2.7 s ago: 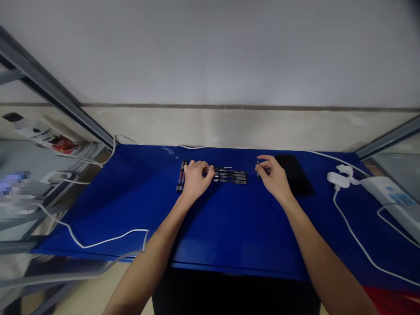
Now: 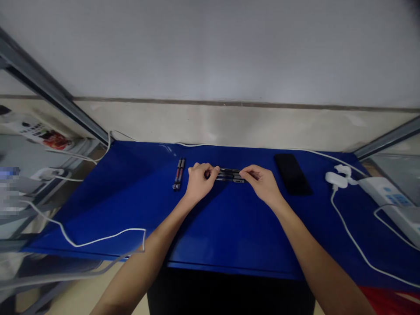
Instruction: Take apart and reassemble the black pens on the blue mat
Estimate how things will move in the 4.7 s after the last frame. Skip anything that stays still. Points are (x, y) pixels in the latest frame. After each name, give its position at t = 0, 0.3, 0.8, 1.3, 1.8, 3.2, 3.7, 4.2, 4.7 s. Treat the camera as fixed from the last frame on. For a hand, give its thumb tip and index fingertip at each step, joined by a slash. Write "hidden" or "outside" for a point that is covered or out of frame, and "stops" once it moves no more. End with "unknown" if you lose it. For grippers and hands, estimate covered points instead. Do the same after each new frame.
black pen: (222, 171) (223, 170) (223, 170) (223, 171) (230, 174) stops
left hand: (218, 168)/(214, 178) (218, 167)/(213, 178) (219, 167)/(213, 179) (220, 169)/(214, 179) (227, 177)/(222, 180) (229, 179)/(223, 180) (227, 177)/(229, 175) (230, 181)/(232, 175) (225, 175)/(229, 171)
right hand: (241, 172)/(241, 175) (243, 170)/(241, 178) (241, 171)/(241, 178) (241, 172)/(242, 173) (240, 172)/(237, 179) (237, 179)/(232, 177) (235, 178)/(234, 177) (236, 176)/(240, 188) (242, 172)/(241, 185)

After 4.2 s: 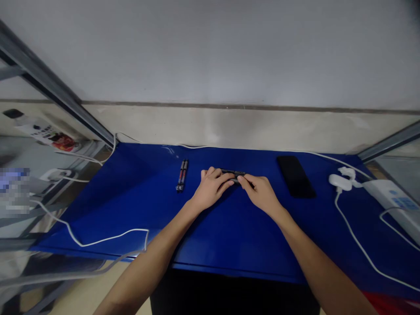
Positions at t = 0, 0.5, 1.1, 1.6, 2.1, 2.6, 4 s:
black pen: (236, 178) (236, 176) (234, 171) (247, 184) (249, 188) stops
left hand: (233, 183)/(235, 177) (228, 177)/(232, 173) (222, 166)/(223, 170) (248, 197)/(247, 198) (244, 190)/(247, 201) stops
right hand: (239, 178)/(243, 189) (245, 174)/(244, 187) (252, 169)/(246, 170) (266, 161)/(260, 179) (263, 166)/(267, 178) stops

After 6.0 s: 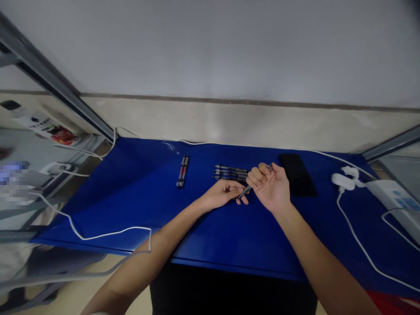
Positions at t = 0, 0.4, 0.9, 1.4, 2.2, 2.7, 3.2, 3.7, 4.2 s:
black pen: (252, 185) (252, 186) (252, 188) (252, 186) (250, 185) (245, 180) (245, 180) (246, 180) (251, 186)
left hand: (247, 190)/(251, 196) (247, 191)/(250, 196) (248, 191)/(249, 198) (248, 192)/(250, 196) (247, 190)/(247, 198) (246, 189)/(246, 193) (246, 189)/(247, 201) (247, 189)/(245, 202) (250, 197)/(250, 207)
right hand: (270, 162)/(272, 176) (269, 164)/(272, 178) (269, 168)/(273, 180) (268, 166)/(271, 181) (267, 164)/(266, 179) (248, 168)/(242, 175) (245, 172)/(242, 181) (244, 171)/(241, 180) (264, 161)/(253, 179)

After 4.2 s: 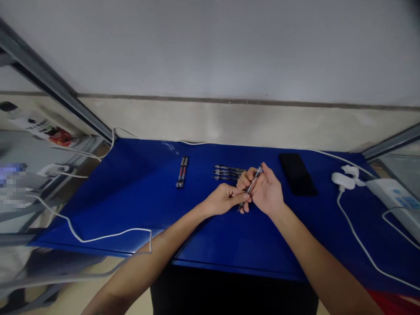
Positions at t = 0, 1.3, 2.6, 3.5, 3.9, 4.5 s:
black pen: (251, 186) (239, 174) (219, 176) (227, 177) (229, 184) (228, 186)
left hand: (251, 197)/(251, 208) (236, 176)/(236, 175) (218, 161)/(223, 164) (225, 166)/(234, 163) (227, 171)/(233, 174) (228, 170)/(231, 177)
right hand: (264, 161)/(254, 179) (263, 161)/(250, 169) (230, 191)/(227, 180) (230, 184)/(225, 192) (229, 192)/(232, 204) (225, 192)/(223, 201)

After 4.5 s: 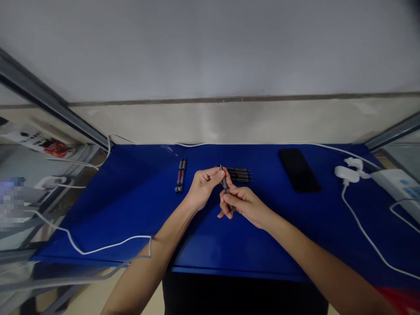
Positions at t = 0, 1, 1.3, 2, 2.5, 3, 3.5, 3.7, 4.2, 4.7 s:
left hand: (226, 172)/(229, 179) (223, 171)/(215, 177) (226, 174)/(217, 178) (226, 170)/(231, 170) (226, 169)/(231, 171) (226, 169)/(232, 172) (224, 168)/(231, 171) (224, 168)/(230, 171) (223, 167)/(228, 171) (222, 167)/(226, 172)
right hand: (223, 195)/(222, 204) (231, 182)/(223, 194) (225, 192)/(234, 192) (233, 179)/(231, 193) (234, 180)/(231, 192) (234, 180)/(230, 190) (230, 184)/(231, 193) (232, 182)/(225, 195) (232, 182)/(227, 193) (229, 186)/(227, 195)

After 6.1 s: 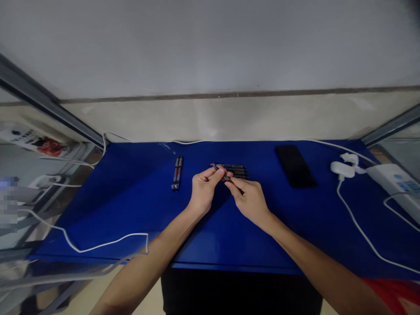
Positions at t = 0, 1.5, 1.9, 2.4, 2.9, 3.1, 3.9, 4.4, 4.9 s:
black pen: (228, 180) (230, 191) (245, 176) (241, 175) (241, 177) (242, 175) (240, 170) (242, 179) (244, 179)
left hand: (224, 170)/(228, 172) (219, 166)/(225, 176) (251, 216)/(238, 160) (245, 203)/(244, 172) (246, 208)/(243, 172) (246, 202)/(240, 169) (233, 180)/(236, 175) (238, 186)/(238, 198) (240, 188)/(239, 194)
right hand: (227, 183)/(222, 183) (225, 186)/(224, 197) (243, 167)/(239, 175) (240, 170)/(238, 181) (241, 169)/(237, 181) (239, 169)/(238, 183) (248, 161)/(244, 165) (261, 157)/(239, 169) (260, 161)/(251, 170)

